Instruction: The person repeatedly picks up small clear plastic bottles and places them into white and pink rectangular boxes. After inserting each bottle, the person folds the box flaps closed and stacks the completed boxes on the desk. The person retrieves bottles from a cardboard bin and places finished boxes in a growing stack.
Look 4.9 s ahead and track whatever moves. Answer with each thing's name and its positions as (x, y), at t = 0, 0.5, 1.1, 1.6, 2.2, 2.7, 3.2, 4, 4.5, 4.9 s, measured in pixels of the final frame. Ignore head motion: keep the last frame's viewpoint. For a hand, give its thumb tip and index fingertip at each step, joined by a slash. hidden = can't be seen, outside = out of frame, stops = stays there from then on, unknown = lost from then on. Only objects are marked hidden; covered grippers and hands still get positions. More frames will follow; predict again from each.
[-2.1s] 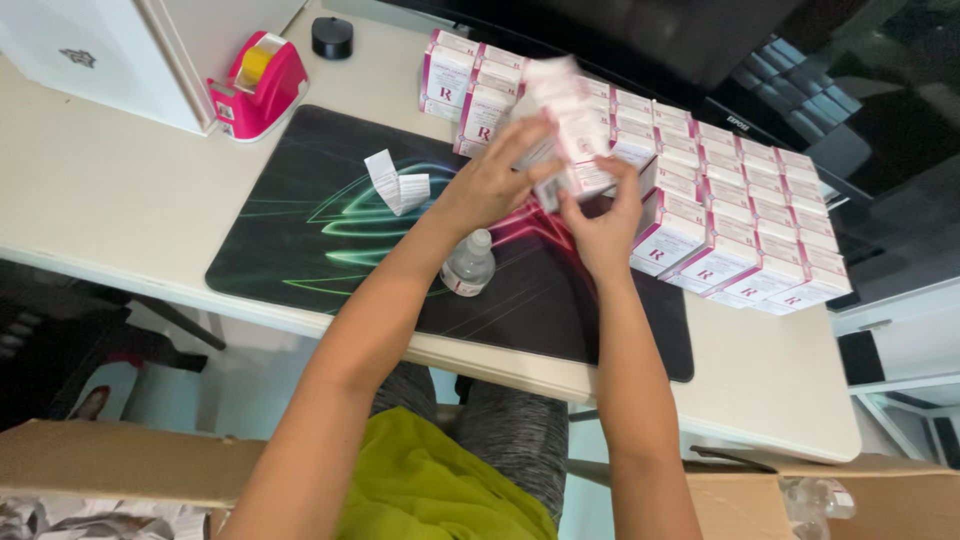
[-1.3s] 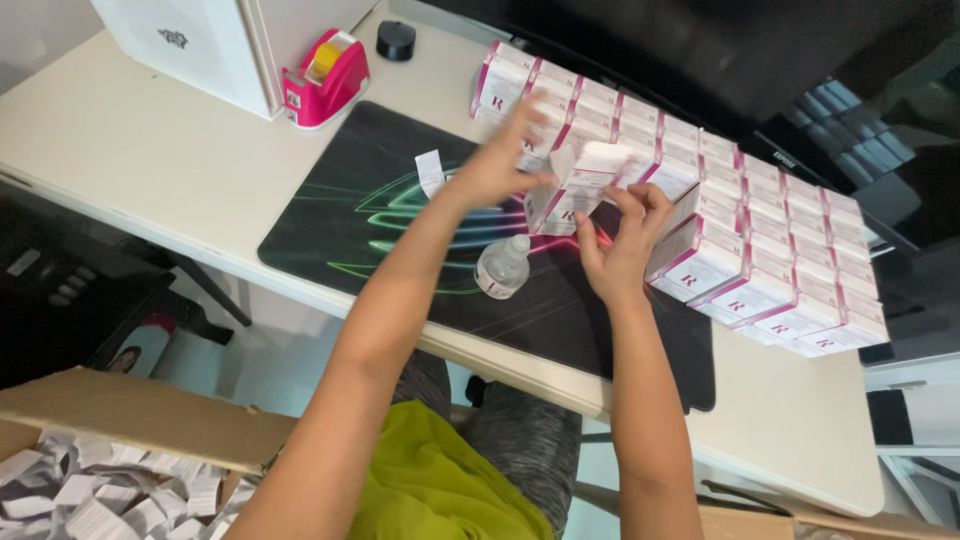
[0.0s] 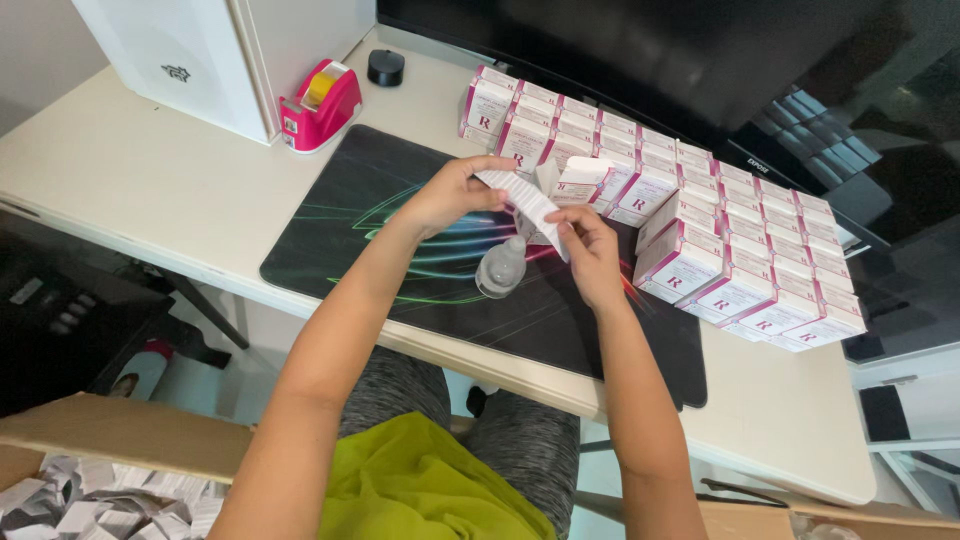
white and pink carton: (567, 195) (567, 195) (567, 195) (567, 195) (567, 195) (567, 195) (567, 195) (576, 190) (571, 174) (571, 185)
folded white paper leaflet: (531, 204) (525, 269) (505, 276) (534, 237) (506, 266) (501, 269) (506, 267) (658, 202) (578, 209) (578, 218)
small clear plastic bottle: (502, 267) (502, 267) (507, 253) (510, 253) (512, 243) (514, 248) (517, 249) (674, 206) (603, 214) (610, 216)
left hand: (500, 199)/(511, 174) (485, 254)/(482, 246) (483, 276)/(464, 260) (485, 226)/(494, 219) (500, 271)/(503, 235) (491, 267)/(498, 236) (493, 250)/(492, 216) (564, 226)/(576, 221) (565, 219)/(566, 212) (567, 236)/(584, 192)
right hand: (556, 228)/(549, 223) (524, 284)/(530, 273) (526, 265)/(542, 267) (536, 266)/(540, 230) (511, 276)/(535, 252) (505, 281)/(523, 240) (501, 276)/(529, 236) (648, 227)/(652, 193) (578, 233)/(601, 204) (581, 233)/(608, 196)

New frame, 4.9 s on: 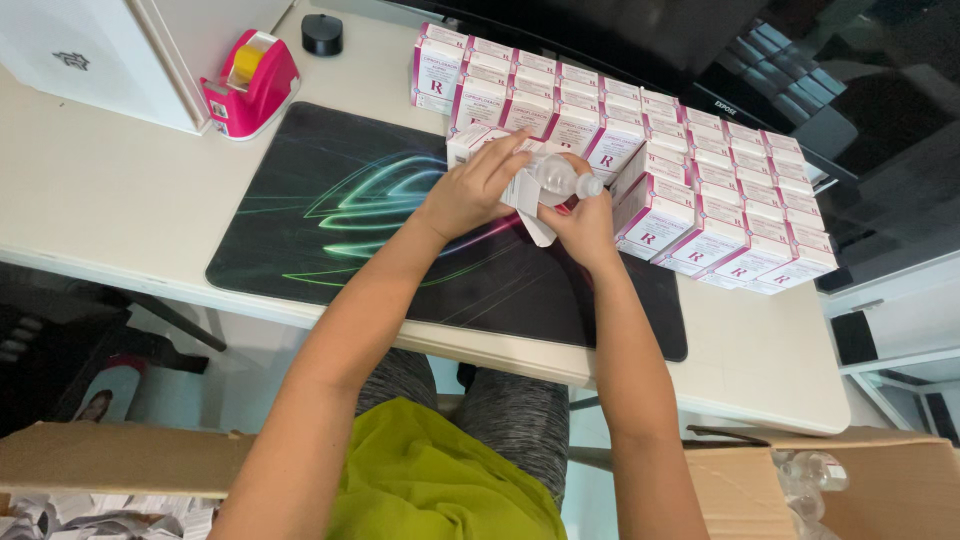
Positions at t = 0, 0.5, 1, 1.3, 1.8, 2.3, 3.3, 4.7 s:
white and pink carton: (498, 156) (481, 188) (504, 184) (510, 180) (505, 180) (503, 178) (504, 183) (500, 201)
folded white paper leaflet: (523, 187) (486, 218) (524, 193) (520, 192) (514, 184) (511, 184) (510, 190) hidden
small clear plastic bottle: (557, 180) (517, 211) (552, 191) (551, 187) (545, 180) (541, 178) (536, 186) (510, 204)
left hand: (517, 207)/(526, 159) (461, 218)/(495, 159) (506, 187)/(491, 139) (514, 196)/(505, 151) (522, 211)/(506, 150) (523, 210)/(503, 150) (523, 213)/(507, 157) (489, 228)/(502, 170)
right hand: (531, 202)/(554, 158) (511, 237)/(519, 188) (527, 214)/(547, 179) (524, 208)/(545, 172) (522, 202)/(552, 161) (521, 202)/(555, 165) (522, 206)/(547, 175) (507, 226)/(516, 188)

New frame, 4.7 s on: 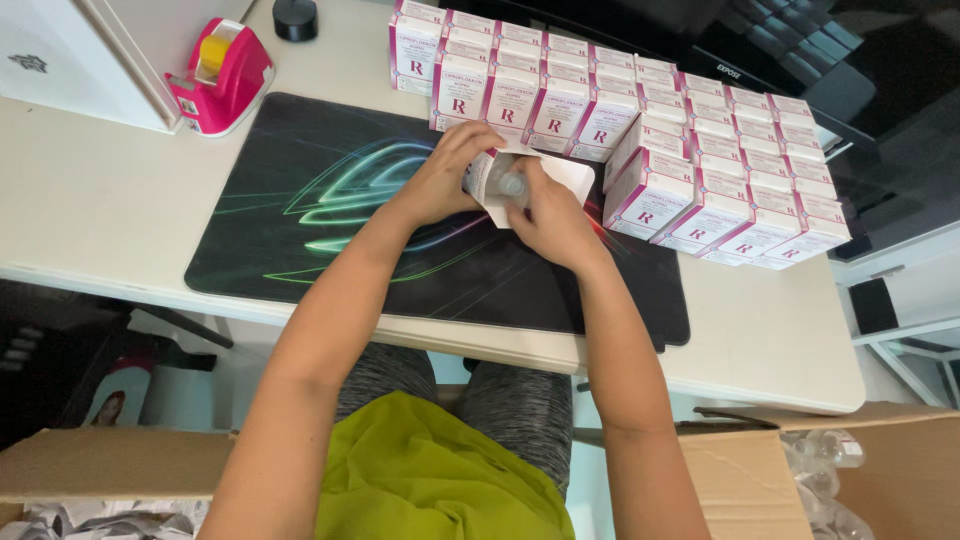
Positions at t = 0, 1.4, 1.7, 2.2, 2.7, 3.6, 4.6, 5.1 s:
white and pink carton: (499, 180) (502, 183) (500, 180) (504, 168) (511, 175) (523, 170) stops
small clear plastic bottle: (510, 183) (495, 177) (494, 179) (498, 165) (521, 185) (526, 170) (530, 176) (522, 162)
left hand: (489, 208)/(501, 146) (484, 202)/(493, 147) (485, 206)/(495, 149) (493, 198)/(488, 133) (504, 198)/(515, 149) (516, 205)/(514, 139) (518, 210)/(514, 144) (527, 203)/(499, 128)
right hand: (508, 206)/(516, 166) (492, 242)/(477, 200) (493, 245)/(480, 203) (506, 218)/(502, 191) (521, 184)/(532, 176) (524, 174)/(535, 158) (528, 191)/(543, 176) (556, 157)/(566, 153)

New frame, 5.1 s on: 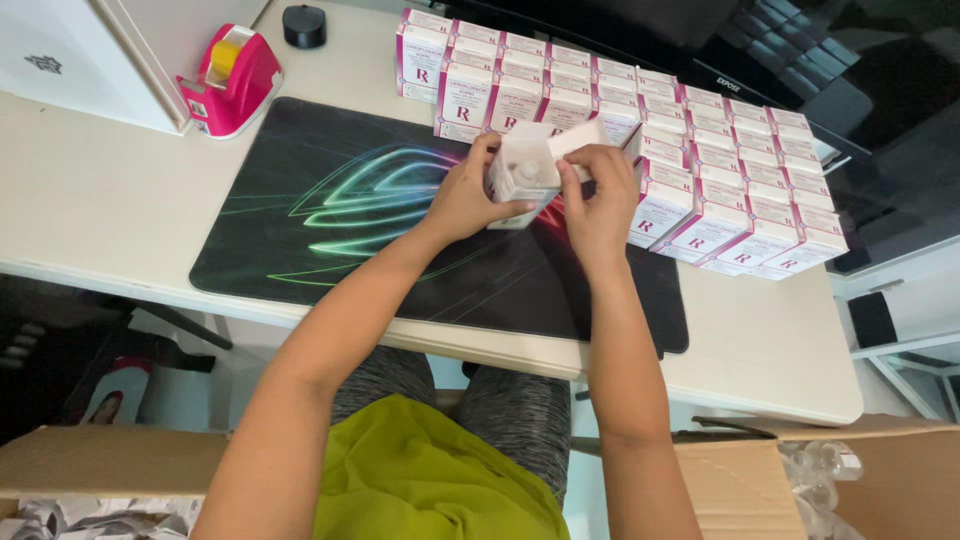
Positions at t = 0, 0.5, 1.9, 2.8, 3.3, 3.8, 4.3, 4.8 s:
white and pink carton: (523, 179) (530, 198) (533, 203) (526, 206) (526, 205) (534, 208) (529, 209) (538, 202)
small clear plastic bottle: (525, 171) (527, 195) hidden hidden hidden hidden hidden hidden
left hand: (529, 212)/(502, 138) (502, 230)/(509, 135) (508, 249)/(531, 195) (504, 234)/(521, 141) (506, 235)/(525, 138) (509, 242)/(537, 145) (521, 247)/(539, 140) (515, 234)/(537, 168)
right hand: (559, 167)/(569, 163) (553, 165)/(584, 134) (559, 210)/(548, 200) (565, 198)/(552, 181) (562, 200)/(549, 184) (546, 225)/(560, 204) (548, 220)/(546, 188) (576, 172)/(607, 156)

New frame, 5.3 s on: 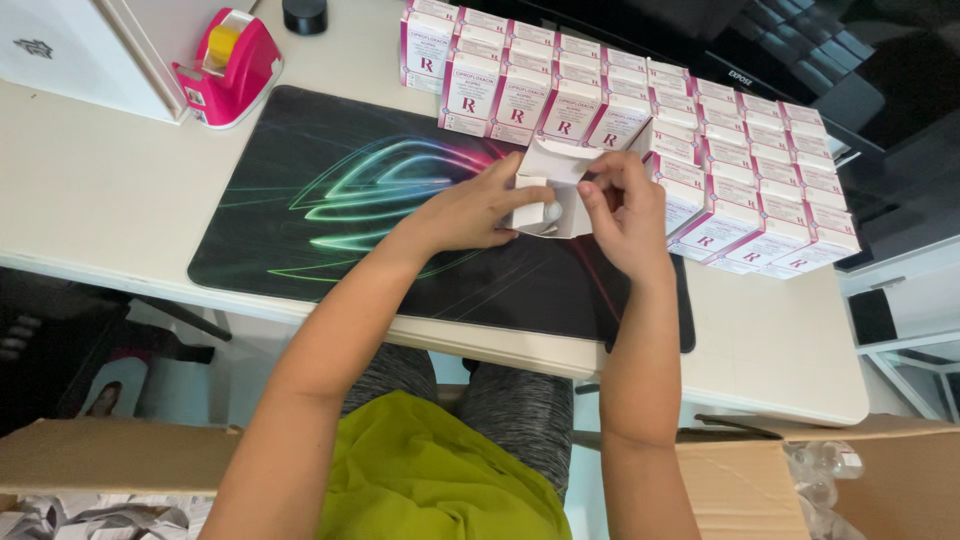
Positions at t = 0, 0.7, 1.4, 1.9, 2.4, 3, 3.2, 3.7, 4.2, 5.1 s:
white and pink carton: (550, 197) (542, 201) (546, 198) (549, 196) (543, 189) (552, 181) (550, 182) (544, 185) (534, 173) (530, 209)
small clear plastic bottle: (550, 212) (533, 208) (542, 201) (548, 197) (541, 190) (540, 188) (539, 188) (538, 187) (531, 169) hidden
left hand: (514, 238)/(557, 197) (507, 217)/(532, 183) (506, 216)/(536, 171) (513, 217)/(533, 175) (516, 215)/(527, 161) (515, 198)/(529, 177) (510, 199)/(529, 171) (518, 211)/(528, 162) (516, 214)/(512, 120) (511, 226)/(506, 159)
right hand: (581, 180)/(597, 172) (543, 222)/(562, 208) (543, 214)/(553, 189) (538, 203)/(562, 199) (554, 191)/(570, 188) (574, 214)/(572, 205) (578, 234)/(559, 203) (567, 235)/(553, 208) (596, 176)/(601, 166) (547, 205)/(555, 184)

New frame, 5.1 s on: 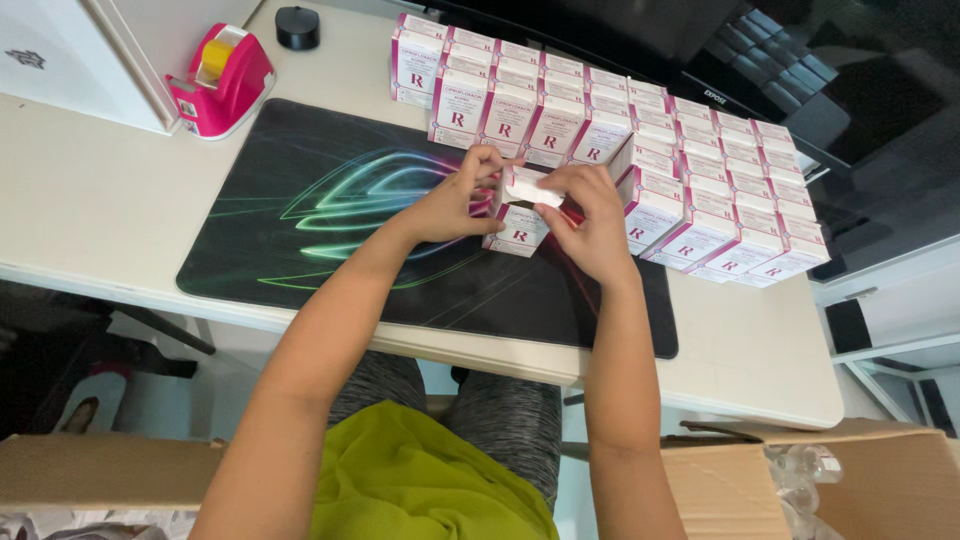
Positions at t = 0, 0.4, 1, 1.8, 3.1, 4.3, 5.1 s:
white and pink carton: (522, 213) (522, 207) (404, 94) (418, 89) hidden hidden hidden
small clear plastic bottle: hidden hidden hidden hidden hidden (605, 239) (317, 303)
left hand: (504, 230)/(498, 166) (506, 229)/(513, 168) (391, 112)/(385, 69) (426, 125)/(411, 45) (774, 515)/(782, 486) (609, 251)/(607, 219) outside
right hand: (538, 208)/(545, 187) (543, 206)/(543, 197) (562, 184)/(583, 150) (567, 186)/(585, 153) outside/(839, 519) (583, 273)/(625, 215) (75, 396)/(6, 364)

